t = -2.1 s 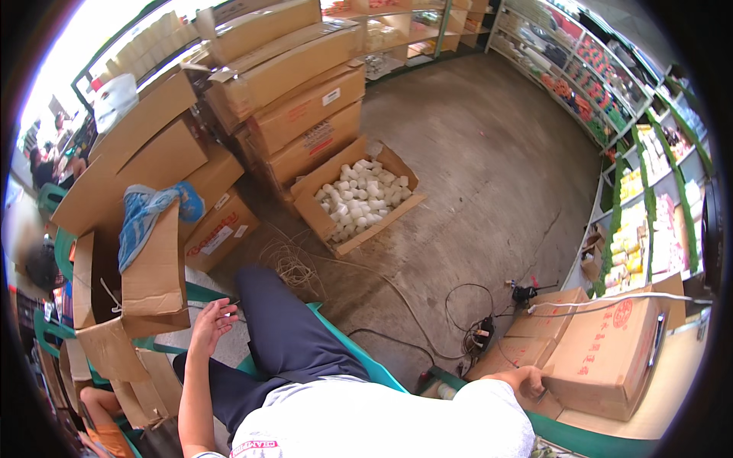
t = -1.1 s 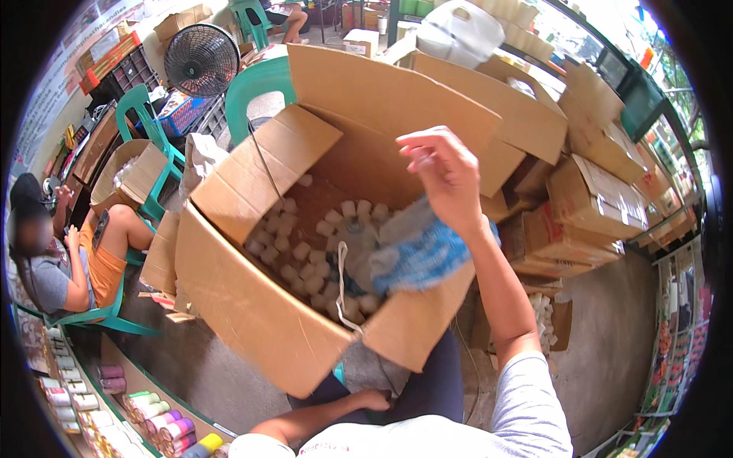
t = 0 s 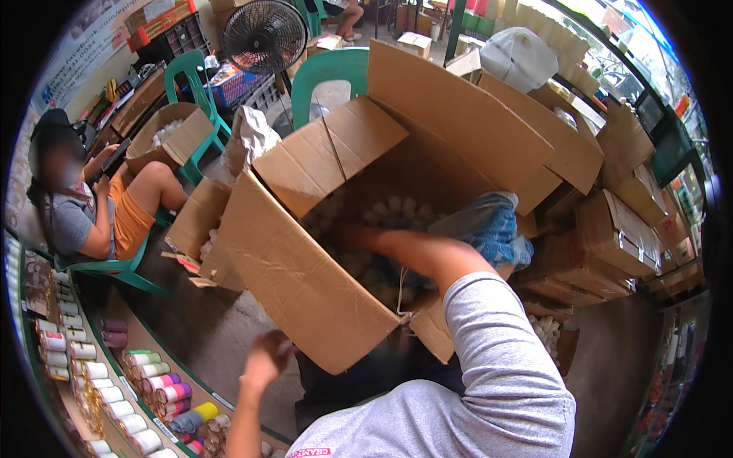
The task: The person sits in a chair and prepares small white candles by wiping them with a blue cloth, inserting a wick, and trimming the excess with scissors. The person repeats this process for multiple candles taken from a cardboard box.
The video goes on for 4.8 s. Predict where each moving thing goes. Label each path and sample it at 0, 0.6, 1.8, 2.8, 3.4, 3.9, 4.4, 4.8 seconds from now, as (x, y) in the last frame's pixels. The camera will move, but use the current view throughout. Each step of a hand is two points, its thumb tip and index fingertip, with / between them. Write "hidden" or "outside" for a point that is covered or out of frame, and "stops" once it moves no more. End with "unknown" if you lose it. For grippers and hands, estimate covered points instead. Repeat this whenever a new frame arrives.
blue patterned cloth: (490, 232) (490, 232) (502, 245) (503, 244) (507, 253) (470, 235) (488, 237) (490, 238)
small white candle: hidden (397, 206) (406, 207) (438, 214) (421, 208) (402, 182) (433, 192) (459, 201)
left hand: (284, 340)/(281, 332) (417, 211)/(405, 188) (390, 189)/(406, 203) (428, 198)/(438, 209) (406, 192)/(427, 205) (392, 178)/(407, 184) (432, 199)/(440, 203) (459, 220)/(478, 190)
right hand: (337, 240)/(334, 235) (438, 178)/(432, 187) (505, 152)/(499, 179) (457, 190)/(445, 189) (441, 213)/(437, 193) (453, 174)/(441, 186) (450, 172)/(440, 163) (470, 187)/(460, 180)

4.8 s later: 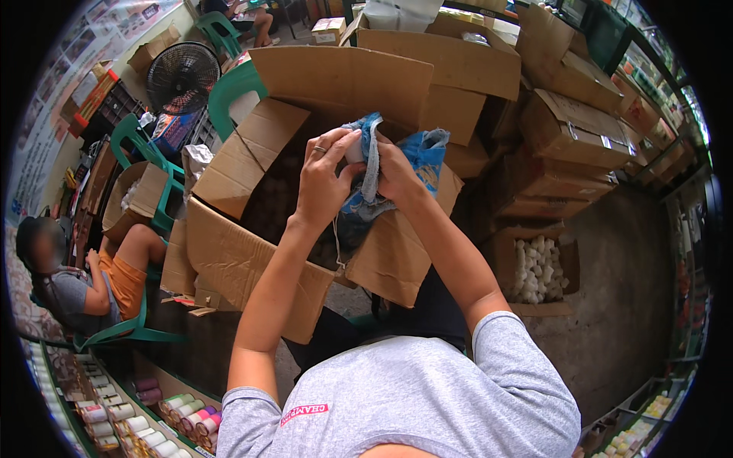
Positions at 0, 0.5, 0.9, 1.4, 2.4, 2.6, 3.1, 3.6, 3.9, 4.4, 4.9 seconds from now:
blue patterned cloth: (389, 169) (374, 169) (369, 173) (416, 158) stops
small white candle: (353, 149) (345, 139) (331, 137) (291, 207) hidden hidden (256, 191) (288, 185) (298, 191) (298, 193) (293, 194)
white wick string: (337, 240) (337, 240) (337, 240) (337, 240) (287, 163) (265, 144) (344, 232) (330, 190) (319, 197) stops
left hand: (359, 165)/(358, 132) (344, 143)/(341, 128) (348, 140)/(333, 129) (309, 193)/(306, 198) (160, 165)/(165, 162) (131, 164)/(134, 160) (277, 178)/(274, 179) (266, 176)/(292, 170) (272, 185)/(303, 179) (276, 189)/(297, 179) (277, 193)/(289, 182)
right hand: (362, 133)/(352, 131) (367, 129)/(350, 132) (353, 121)/(351, 123) (342, 256)/(358, 250) (358, 173)/(361, 181) (347, 154)/(338, 146) (286, 175)/(285, 172) (332, 192)/(334, 188) (328, 198)/(334, 194) (327, 200)/(335, 196) (331, 206)/(334, 198)

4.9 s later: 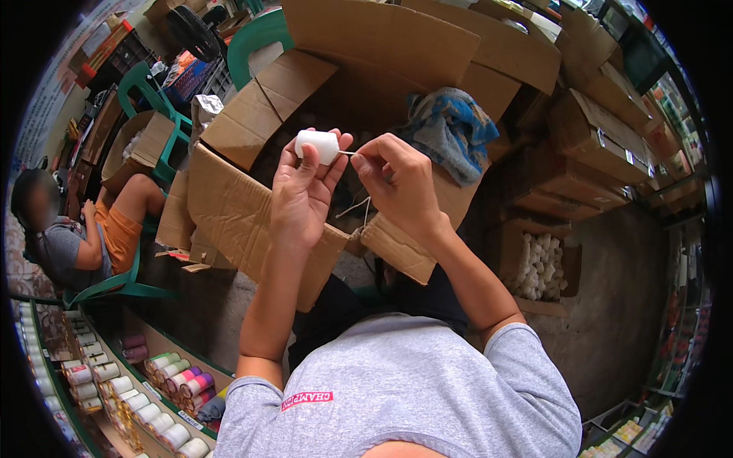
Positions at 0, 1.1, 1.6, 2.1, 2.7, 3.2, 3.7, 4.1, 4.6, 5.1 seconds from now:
small white candle: (317, 147) (329, 192) (334, 199) (317, 187) (317, 184) (319, 184) (329, 181) (342, 188) (333, 174) (290, 123)
white wick string: (348, 153) (337, 157) (349, 171) (346, 170) (344, 166) (350, 165) (346, 166) (343, 163) (349, 215) (327, 142)
left hand: (302, 142)/(314, 133) (326, 178)/(332, 168) (347, 171)/(347, 172) (344, 171)/(333, 167) (339, 160)/(332, 163) (352, 166)/(340, 164) (348, 163)/(343, 166) (332, 160)/(339, 156) (310, 149)/(318, 146) (263, 110)/(293, 98)
right hand: (359, 164)/(363, 156) (355, 163)/(359, 158) (361, 176)/(364, 171) (349, 173)/(350, 170) (348, 167)/(349, 166) (351, 168)/(355, 169) (352, 175)/(358, 170) (355, 177)/(360, 169) (352, 164)/(351, 156) (335, 154)/(347, 150)

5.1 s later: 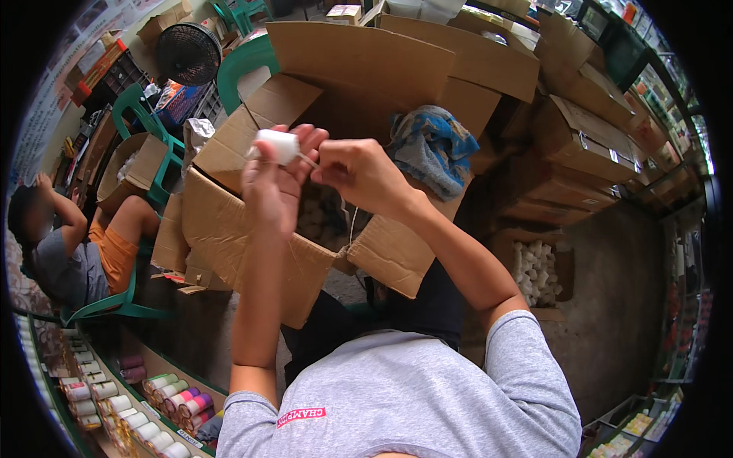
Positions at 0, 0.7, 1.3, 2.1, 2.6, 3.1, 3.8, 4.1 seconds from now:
small white candle: (276, 147) (277, 170) (279, 170) (317, 169) (314, 182) (326, 185) (286, 146) (294, 152)
white wick string: (312, 164) (361, 222) (351, 218) (355, 217) (355, 215) (354, 220) (316, 151) (322, 155)
blue-handled scissors: hidden hidden hidden (365, 83) (436, 116) (443, 150) (338, 191) (346, 201)
left hand: (250, 135)/(278, 122) (276, 153)/(287, 159) (282, 159)/(290, 162) (328, 177)/(319, 156) (329, 191)/(322, 173) (336, 198)/(333, 177) (276, 161)/(294, 133) (283, 164)/(304, 142)
right hand: (320, 175)/(331, 171) (378, 195)/(354, 190) (348, 197)/(341, 193) (334, 126)/(334, 115) (356, 149)/(365, 124) (359, 185)/(362, 164) (365, 179)/(326, 224) (375, 198)/(333, 234)

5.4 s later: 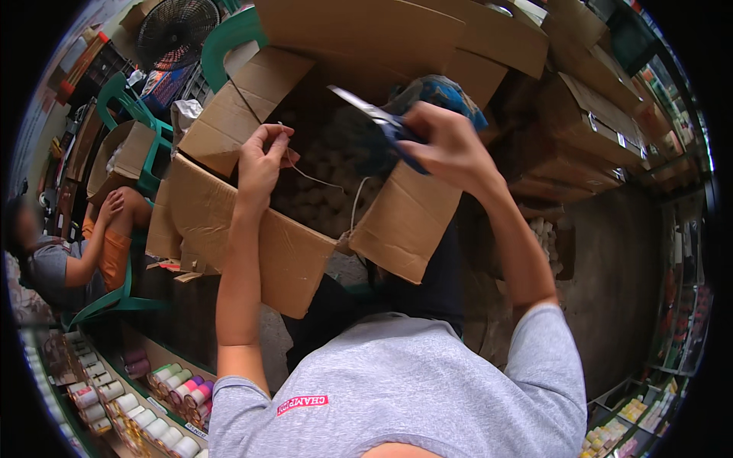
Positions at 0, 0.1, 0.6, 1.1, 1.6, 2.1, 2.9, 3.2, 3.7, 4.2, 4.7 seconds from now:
blue patterned cloth: (435, 101) (435, 101) (435, 101) (435, 101) (434, 134) (473, 159) (407, 166) (406, 173) (386, 169) (404, 160) (402, 166)
small white candle: hidden hidden hidden hidden (357, 128) (343, 133) (337, 132) (330, 126) (345, 123) (361, 121) hidden
white wick string: (309, 176) (301, 185) (293, 207) (310, 203) (336, 203) (334, 200) (336, 201) (335, 196) (353, 216) (356, 205) (355, 203)
blue-handled scissors: (387, 124) (341, 121) hidden hidden hidden hidden hidden hidden hidden hidden hidden
left hand: (288, 133)/(291, 131) (281, 135)/(283, 126) (282, 137)/(288, 142) (299, 137)/(299, 142) (335, 126)/(355, 128) (318, 117)/(345, 136) (310, 121)/(342, 140) (300, 120)/(331, 130) (348, 136)/(335, 117) (373, 140)/(348, 103) (358, 144)/(348, 108)
right hand: (405, 146)/(412, 133) (355, 131)/(345, 106) (313, 178)/(307, 170) (302, 164)/(307, 159) (427, 93)/(431, 78) (382, 106)/(392, 98) (370, 98)/(362, 102) (365, 97)/(357, 100) (347, 111)/(343, 109) (375, 100)/(356, 116) (365, 103)/(352, 104)

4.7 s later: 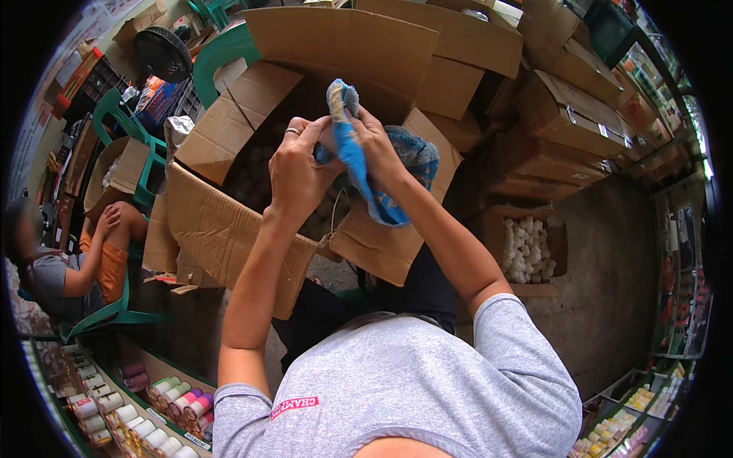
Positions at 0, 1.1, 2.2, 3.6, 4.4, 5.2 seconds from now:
blue patterned cloth: (372, 166) (400, 133) stops
small white candle: hidden (276, 155) (287, 162) (312, 178) (321, 190) (305, 182)
white wick string: (336, 206) (312, 159) (307, 167) (333, 211) (324, 161) (330, 159)
left hand: (336, 151)/(325, 118) (264, 142)/(285, 134) (251, 141)/(291, 147) (336, 179)/(310, 159) (319, 159)/(324, 161) (328, 165)/(320, 163)
right hand: (340, 113)/(329, 114) (333, 163)/(332, 155) (320, 173)/(323, 165) (335, 163)/(335, 156) (339, 164)/(339, 154) (332, 159)/(332, 164)

